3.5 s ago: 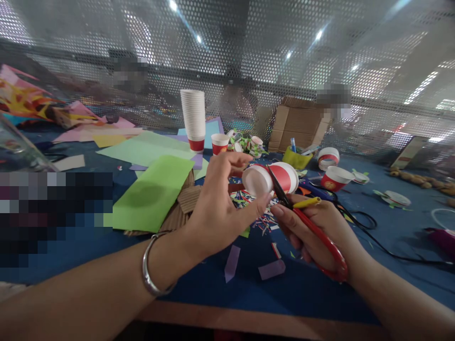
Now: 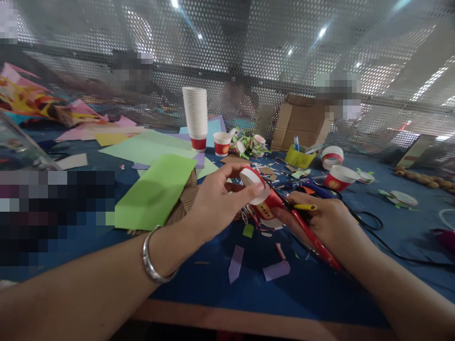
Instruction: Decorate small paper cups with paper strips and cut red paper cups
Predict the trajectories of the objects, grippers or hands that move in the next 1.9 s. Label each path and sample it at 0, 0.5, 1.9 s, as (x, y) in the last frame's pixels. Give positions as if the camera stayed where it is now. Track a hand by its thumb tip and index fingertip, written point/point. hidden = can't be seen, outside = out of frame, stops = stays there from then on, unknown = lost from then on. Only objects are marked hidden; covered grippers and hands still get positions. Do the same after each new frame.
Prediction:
red and white paper cup: (264, 197) (266, 199) (253, 198)
red-handled scissors: (300, 223) (311, 214) (308, 218)
yellow craft knife: (305, 207) (317, 199) (299, 195)
left hand: (265, 184)/(253, 171) (268, 187)/(258, 179) (252, 167)/(245, 162)
right hand: (276, 211)/(287, 218) (278, 202)/(302, 217) (273, 210)/(282, 217)

